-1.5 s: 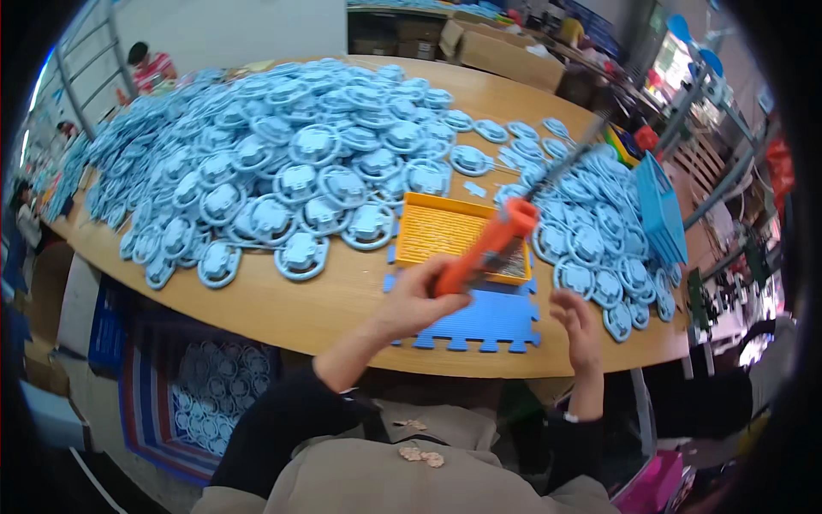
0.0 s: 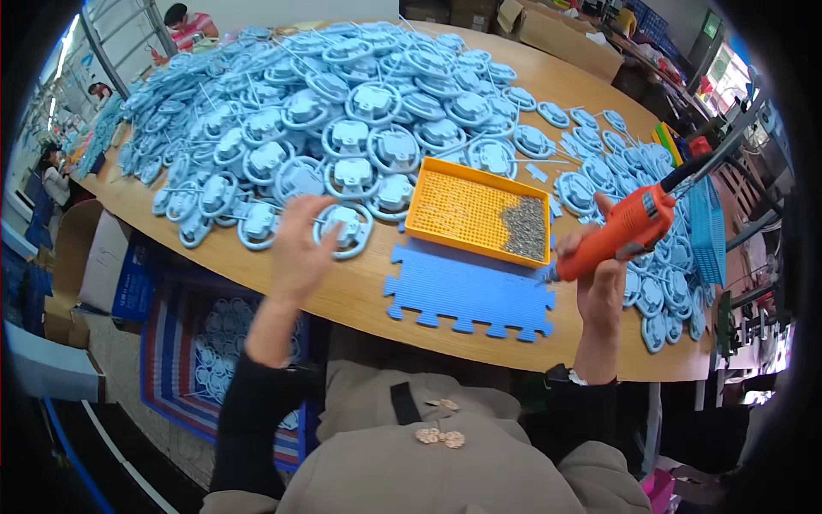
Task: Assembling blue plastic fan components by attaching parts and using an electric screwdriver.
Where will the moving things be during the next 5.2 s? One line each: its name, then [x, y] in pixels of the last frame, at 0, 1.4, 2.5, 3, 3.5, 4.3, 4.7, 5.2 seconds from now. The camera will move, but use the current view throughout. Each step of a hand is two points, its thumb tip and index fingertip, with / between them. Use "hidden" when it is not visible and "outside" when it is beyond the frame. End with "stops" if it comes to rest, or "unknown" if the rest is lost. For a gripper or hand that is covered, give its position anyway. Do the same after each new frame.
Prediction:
orange electric screwdriver: [616, 235] [586, 203] [579, 167] [605, 177] [625, 201] [614, 182] [580, 175] [572, 170]
yellow perforated screw tray: [480, 213] [480, 213] [480, 213] [480, 213] [480, 213] [494, 196] [480, 198] [477, 202]
light blue plastic wheel with rod: [261, 225] [261, 225] [257, 209] [425, 288] stops
right hand: [614, 269]/[598, 202] [573, 205]/[572, 185] [552, 169]/[547, 160] [580, 177]/[577, 164] [603, 201]/[598, 186] [585, 177]/[585, 166] [549, 171]/[547, 164] [541, 162]/[542, 163]

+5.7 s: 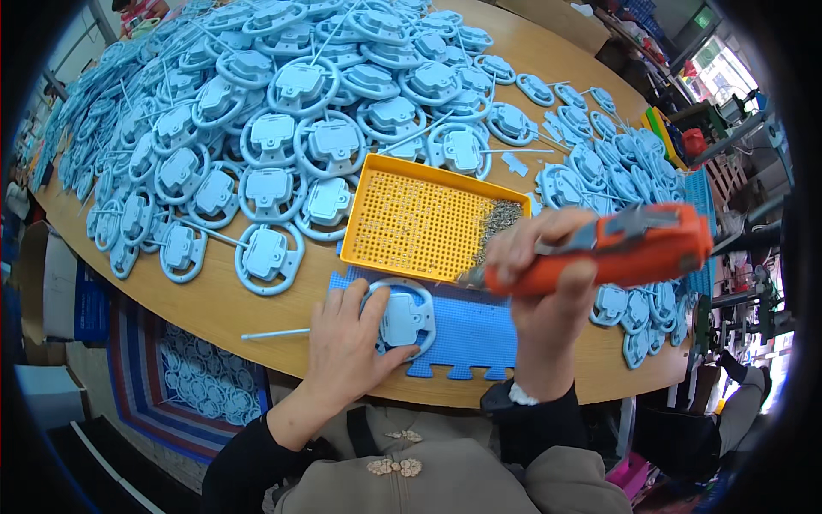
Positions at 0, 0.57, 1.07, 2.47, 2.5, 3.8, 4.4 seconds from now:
orange electric screwdriver: [601, 253] [540, 307] [526, 293] [551, 222] [552, 223] [613, 325] [602, 342]
light blue plastic wheel with rod: [398, 317] [403, 319] [401, 317] [318, 304] stops
light blue plastic wheel with rod: [268, 256] [268, 256] [268, 256] [411, 337] stops
left hand: [406, 349]/[388, 297] [411, 351]/[395, 298] [404, 349]/[390, 294] [411, 368]/[395, 313] [411, 365]/[395, 311] [425, 332]/[427, 325] [419, 348]/[420, 337]
right hand: [575, 279]/[554, 226] [458, 330]/[473, 304] [459, 328]/[462, 281] [509, 237]/[502, 208] [506, 233]/[499, 206] [588, 391]/[545, 299] [532, 399]/[528, 339]

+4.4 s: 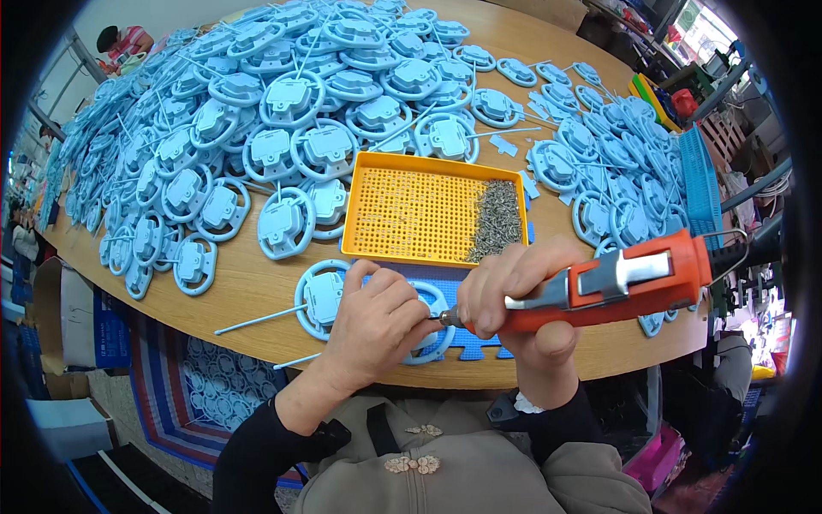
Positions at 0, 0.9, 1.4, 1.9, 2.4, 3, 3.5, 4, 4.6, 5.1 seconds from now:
orange electric screwdriver: [593, 287] [525, 277] [546, 218] [508, 160] [502, 158] [566, 180] [600, 184] [618, 191] [620, 214] [492, 279]
light blue plastic wheel with rod: [417, 324] [387, 331] hidden hidden hidden hidden hidden hidden hidden hidden
light blue plastic wheel with rod: [195, 263] [195, 263] [193, 262] [308, 316] [379, 323] [379, 323] [379, 323] [379, 323] [379, 323] [378, 315]
left hand: [426, 329]/[425, 316] [415, 352]/[396, 301] [203, 285]/[176, 250] [316, 328]/[295, 288] [395, 252]/[387, 217] [445, 250]/[442, 239] [466, 247]/[459, 238] [473, 249]/[465, 240] [448, 263]/[442, 255] [386, 343]/[367, 291]
right hand: [528, 352]/[518, 293] [487, 329]/[463, 285] [518, 247]/[493, 207] [473, 172]/[457, 154] [462, 170]/[444, 156] [552, 218]/[501, 175] [592, 202]/[551, 167] [625, 218]/[573, 174] [651, 252]/[570, 193] [424, 347]/[406, 278]

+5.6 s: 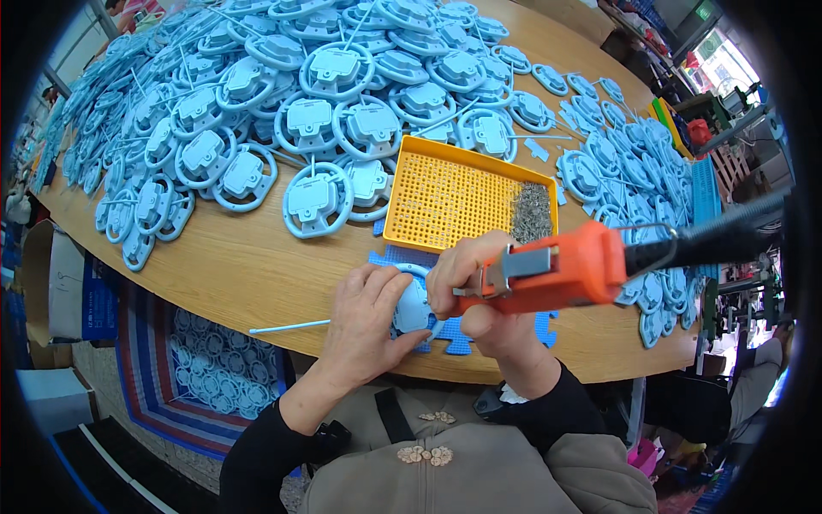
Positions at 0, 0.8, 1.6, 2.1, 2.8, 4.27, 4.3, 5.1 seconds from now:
orange electric screwdriver: [539, 274] [569, 183] [594, 192] [566, 276] [589, 272] [563, 264] [561, 263] [617, 289]
light blue plastic wheel with rod: [408, 305] [197, 249] stops
light blue plastic wheel with rod: [317, 199] [323, 201] [410, 305] [419, 299] [418, 299] [419, 301] [419, 301] [287, 354]
left hand: [418, 331]/[409, 278] [316, 236]/[320, 178] [420, 336]/[411, 281] [442, 321]/[412, 277] [441, 323]/[432, 291] [439, 319]/[430, 272] [439, 319]/[430, 272] [312, 362]/[289, 311]
right hand: [460, 329]/[451, 280] [540, 188]/[517, 173] [572, 197]/[542, 175] [519, 322]/[492, 262] [580, 324]/[526, 250] [528, 307]/[492, 256] [528, 306]/[492, 257] [630, 319]/[576, 258]

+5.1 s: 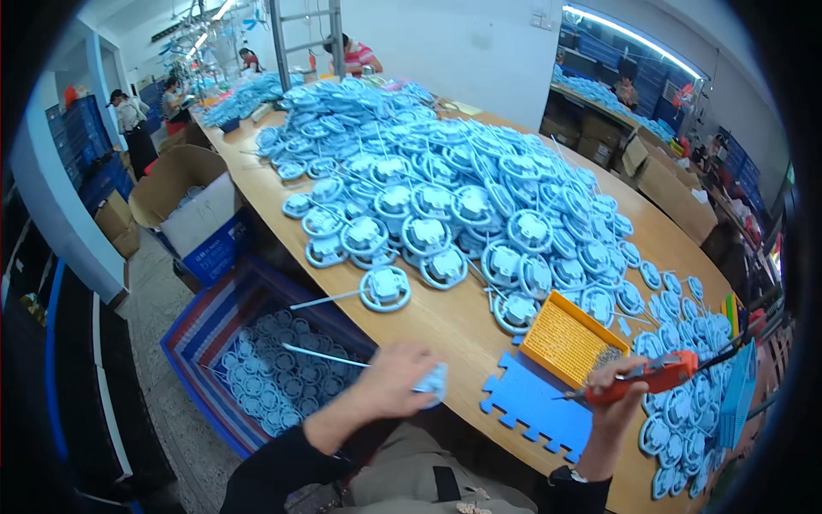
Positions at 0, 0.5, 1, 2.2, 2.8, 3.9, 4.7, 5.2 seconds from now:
orange electric screwdriver: [642, 379] [625, 373] [620, 360] [623, 353] [623, 348] [617, 347] [634, 354] [639, 330]
light blue plastic wheel with rod: [384, 288] [336, 316] hidden hidden hidden hidden hidden hidden
light blue plastic wheel with rod: hidden hidden hidden [316, 224] [328, 228] [382, 262] [432, 246] [496, 387]
light blue plastic wheel with rod: [326, 251] [326, 251] [326, 251] [326, 251] [326, 251] [354, 301] [370, 303] [370, 303]
left hand: [429, 398]/[440, 357] [350, 335]/[342, 301] [404, 458]/[419, 436] [315, 292]/[311, 282] [344, 246]/[336, 226] [368, 285]/[372, 266] [416, 245]/[415, 247] [485, 434]/[486, 425]
right hand: [646, 389]/[624, 366] [623, 381]/[608, 362] [614, 360]/[603, 350] [633, 358]/[607, 334] [632, 362]/[608, 330] [624, 360]/[602, 336] [638, 367]/[616, 337] [625, 329]/[622, 312]

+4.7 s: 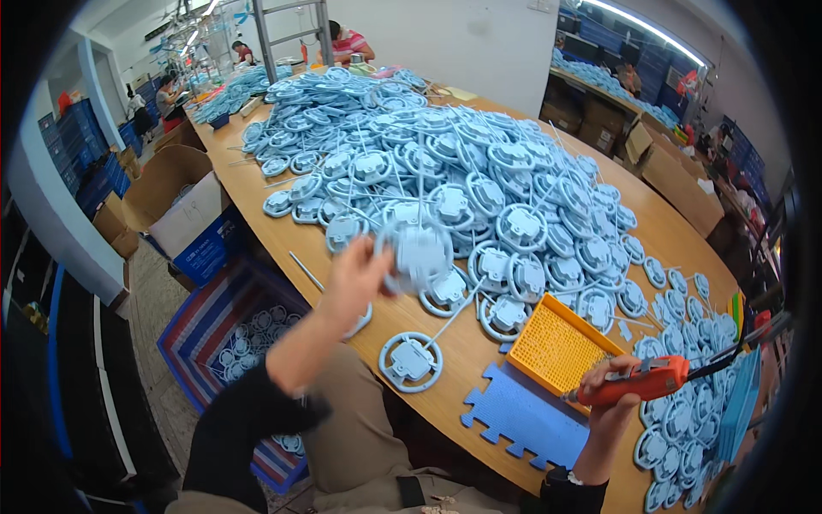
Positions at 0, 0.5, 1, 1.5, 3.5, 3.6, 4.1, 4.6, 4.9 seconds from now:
orange electric screwdriver: [633, 383] [643, 353] [641, 338] [635, 336] [626, 348] [629, 348] [624, 348] [614, 376] [605, 383]
light blue plastic wheel with rod: [414, 251] [482, 403] [482, 403] [482, 403] hidden hidden hidden hidden hidden
light blue plastic wheel with rod: [411, 360] [411, 360] [419, 362] [446, 348] [464, 349] [485, 367] [509, 393] stops
left hand: [393, 251]/[394, 252] [467, 452]/[471, 440] [402, 377]/[427, 348] [448, 371]/[438, 334] [448, 368]/[476, 334] [463, 387]/[493, 353] [505, 421]/[512, 377] stops
right hand: [635, 401]/[616, 360] [626, 353]/[625, 330] [622, 335]/[615, 326] [615, 332]/[608, 328] [609, 349]/[598, 338] [610, 349]/[599, 339] [603, 348]/[597, 339] [585, 389]/[574, 367] [555, 394]/[554, 378]

